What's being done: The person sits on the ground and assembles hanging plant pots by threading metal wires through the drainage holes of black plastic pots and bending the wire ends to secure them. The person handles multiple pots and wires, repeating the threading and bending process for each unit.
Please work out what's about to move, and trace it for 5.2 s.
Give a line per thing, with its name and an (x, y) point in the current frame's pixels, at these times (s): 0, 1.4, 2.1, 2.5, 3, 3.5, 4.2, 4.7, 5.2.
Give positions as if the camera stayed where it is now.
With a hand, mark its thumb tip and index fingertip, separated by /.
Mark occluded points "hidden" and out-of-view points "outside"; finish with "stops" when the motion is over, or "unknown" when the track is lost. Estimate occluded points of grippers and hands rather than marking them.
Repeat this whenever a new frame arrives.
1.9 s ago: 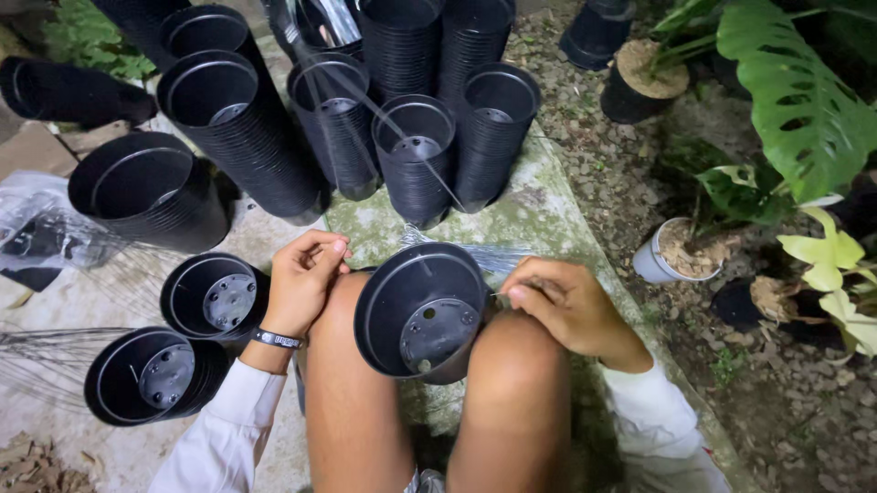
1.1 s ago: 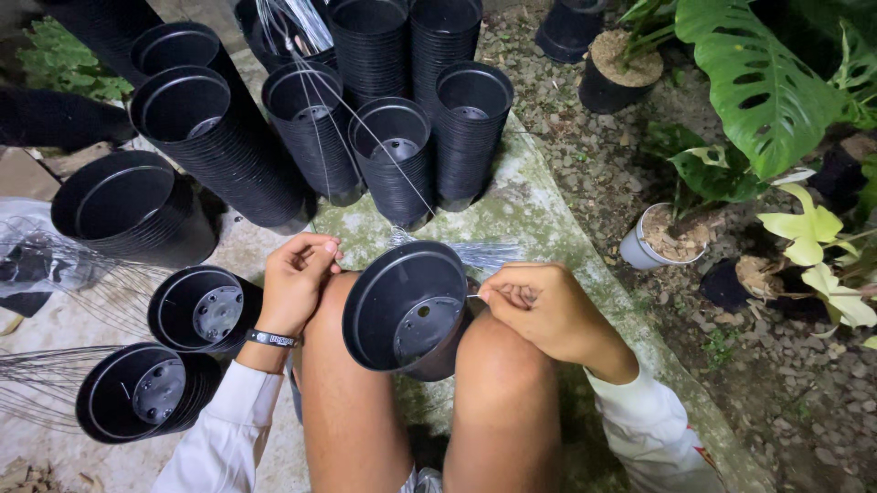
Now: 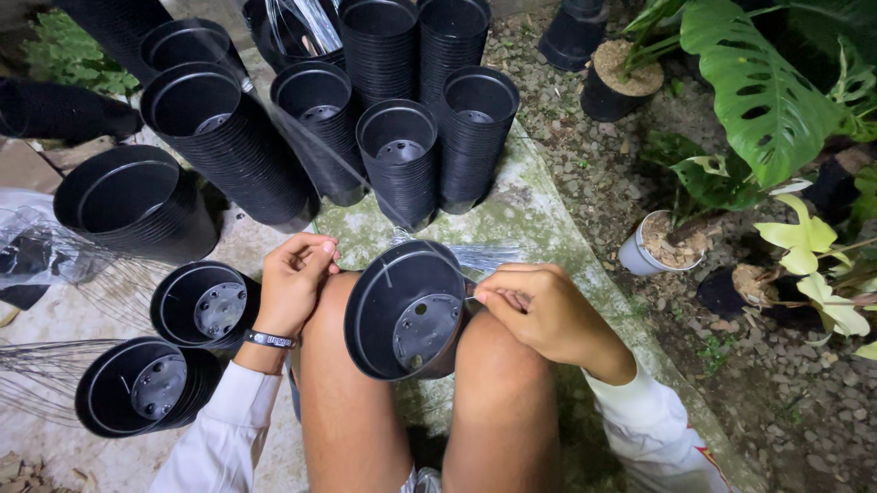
three-legged metal wire hanger: (329, 157) (361, 164) (364, 148) (360, 148) (364, 148) (360, 148) (340, 158) (293, 163) (421, 123)
right hand: (483, 296)/(481, 292) (482, 314)/(484, 308) (488, 302)/(492, 298) (483, 307)/(490, 303) (484, 311)/(491, 308) (486, 309)/(491, 304) (483, 301)/(486, 297) (466, 299)/(470, 295) (483, 276)/(480, 280)

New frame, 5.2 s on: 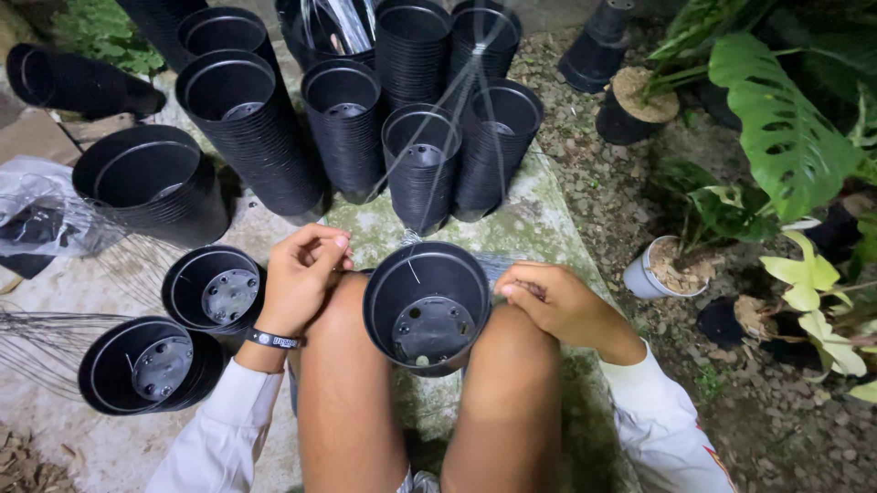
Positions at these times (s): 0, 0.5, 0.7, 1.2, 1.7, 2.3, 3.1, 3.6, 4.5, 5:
black plastic pot: (426, 308) (421, 309) (418, 312) (412, 311) (418, 309) (406, 306) (401, 310) (404, 310) (392, 291) (376, 312)
three-legged metal wire hanger: (459, 137) (459, 139) (458, 140) (440, 149) (444, 130) (426, 121) (415, 114) (419, 116) (390, 104) (333, 138)
left hand: (342, 244)/(347, 242) (334, 256)/(339, 253) (334, 256)/(339, 253) (331, 256)/(337, 252) (313, 266)/(320, 264) (295, 283)/(302, 278) (292, 289)/(298, 283) (293, 288)/(300, 282) (301, 293)/(303, 284) (322, 291)/(317, 284)
right hand: (505, 291)/(501, 295) (490, 279)/(487, 283) (483, 279)/(481, 282) (468, 276)/(469, 277) (487, 275)/(481, 263) (447, 275)/(446, 244) (441, 274)/(436, 251) (443, 273)/(441, 261) (348, 339)/(372, 304) (395, 289)/(382, 274)

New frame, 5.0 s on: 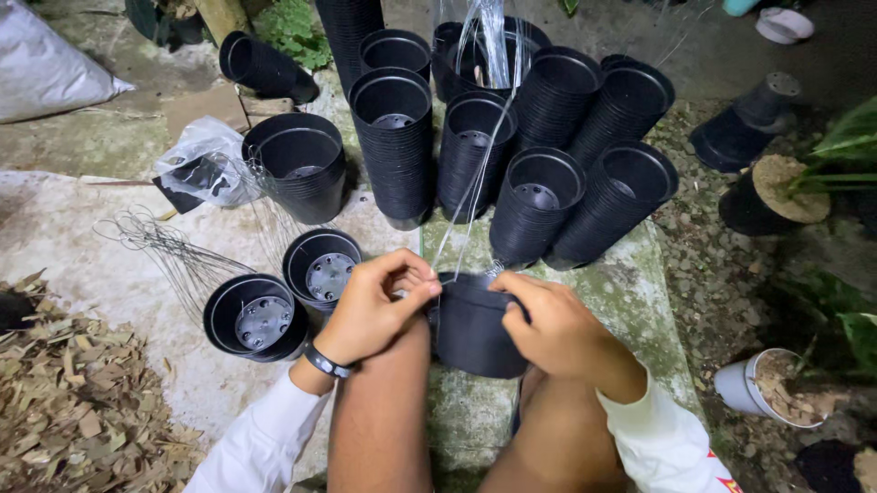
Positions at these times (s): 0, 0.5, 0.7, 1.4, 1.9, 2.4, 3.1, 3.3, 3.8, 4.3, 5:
black plastic pot: (480, 323) (489, 312) (490, 313) (514, 300) (519, 296) (518, 296) (501, 312) (498, 313) (495, 311) (488, 320) (489, 313)
three-legged metal wire hanger: (486, 157) (504, 154) (505, 157) (564, 160) (546, 155) (538, 157) (537, 163) (513, 166) (479, 164) (512, 153) (479, 168)
left hand: (437, 289)/(433, 281) (459, 295)/(452, 286) (460, 297)/(453, 287) (464, 303)/(458, 295) (463, 298)/(456, 299) (472, 306)/(467, 295) (477, 324)/(478, 303) (482, 333)/(475, 314) (485, 329)/(483, 317) stops
right hand: (504, 307)/(494, 290) (505, 306)/(513, 295) (505, 306)/(515, 293) (501, 320)/(502, 305) (494, 324)/(495, 313) (499, 319)/(501, 311) (502, 341)/(504, 327) (509, 348)/(509, 330) (510, 338)/(510, 319) (503, 334)/(506, 321) (510, 319)/(510, 312)

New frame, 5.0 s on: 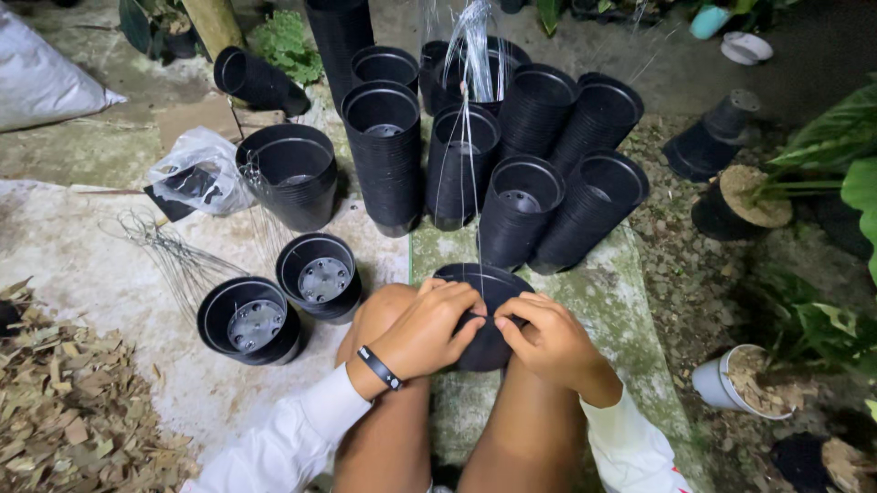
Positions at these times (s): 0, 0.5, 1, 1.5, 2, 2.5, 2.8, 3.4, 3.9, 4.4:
three-legged metal wire hanger: (470, 178) (460, 171) (460, 170) (470, 176) (483, 176) (497, 175) (500, 178) (499, 178) (502, 178) (508, 180)
left hand: (477, 325)/(475, 315) (475, 331)/(478, 323) (479, 330)/(478, 321) (484, 322)/(480, 318) (483, 323)/(480, 320) (480, 321)/(478, 314) (480, 319)/(483, 295) (487, 317)/(484, 306) (484, 322)/(487, 312) (484, 324)/(482, 316)
right hand: (499, 321)/(499, 315) (484, 307)/(488, 317) (480, 309)/(486, 317) (492, 301)/(494, 305) (484, 281)/(486, 291) (487, 277)/(488, 289) (488, 275)/(490, 288) stops

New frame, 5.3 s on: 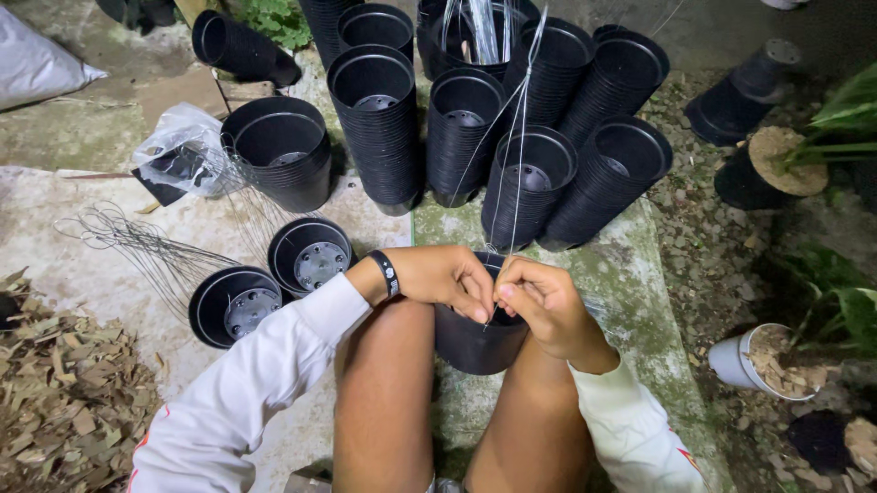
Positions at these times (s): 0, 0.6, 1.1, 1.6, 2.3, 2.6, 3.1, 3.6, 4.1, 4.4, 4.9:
black plastic pot: (481, 318) (482, 312) (482, 311) (476, 313) (474, 308) (474, 280) (487, 287) (483, 283) stops
three-legged metal wire hanger: (515, 151) (519, 152) (523, 154) (508, 142) (496, 129) (531, 137) (545, 152) (543, 152) (547, 149) (537, 146) (530, 143)
left hand: (481, 318)/(487, 317) (474, 333)/(476, 320) (455, 311)/(457, 297) (432, 271)/(447, 260) (424, 309)/(429, 293) (464, 324)/(460, 314) (489, 331)/(479, 320) (486, 332)/(482, 318) (490, 322)/(489, 314) stops
right hand: (503, 287)/(502, 300) (504, 284)/(503, 296) (504, 280)/(504, 292) (462, 312)/(471, 281) (503, 325)/(491, 306) (533, 310)/(528, 303) (541, 320)/(532, 299) (497, 303)/(495, 302) (507, 287)/(500, 293) (508, 278)/(502, 288) (505, 271)/(499, 281)

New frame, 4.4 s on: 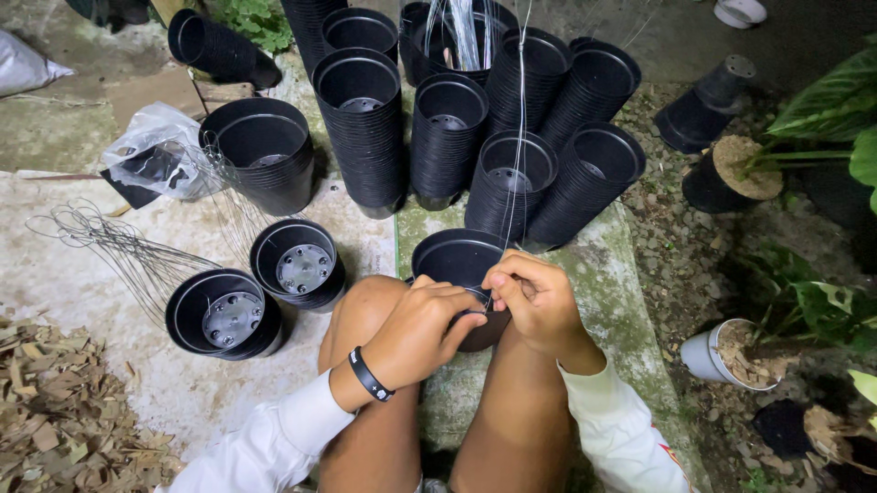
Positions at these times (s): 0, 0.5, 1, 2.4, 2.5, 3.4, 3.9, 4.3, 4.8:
black plastic pot: (466, 285) (464, 284) (465, 286) (475, 286) (476, 286) (504, 147) (436, 149) (409, 160) (433, 234)
three-legged metal wire hanger: (519, 148) (512, 145) (506, 139) (496, 152) (513, 151) outside (374, 93) (331, 99) (425, 142)
left hand: (480, 320)/(478, 316) (478, 319)/(475, 311) (477, 319)/(473, 310) (473, 346)/(477, 338) (476, 345)/(479, 338) (469, 158)/(464, 150) (397, 182)/(378, 165) (371, 193)/(364, 192) (386, 209)/(393, 196)
right hand: (493, 278)/(488, 288) (491, 270)/(485, 280) (491, 263)/(484, 275) (499, 354)/(496, 341) (499, 348)/(497, 341) (482, 186)/(486, 184) (423, 211)/(421, 206) (389, 214)/(393, 217) (424, 310)/(411, 298)

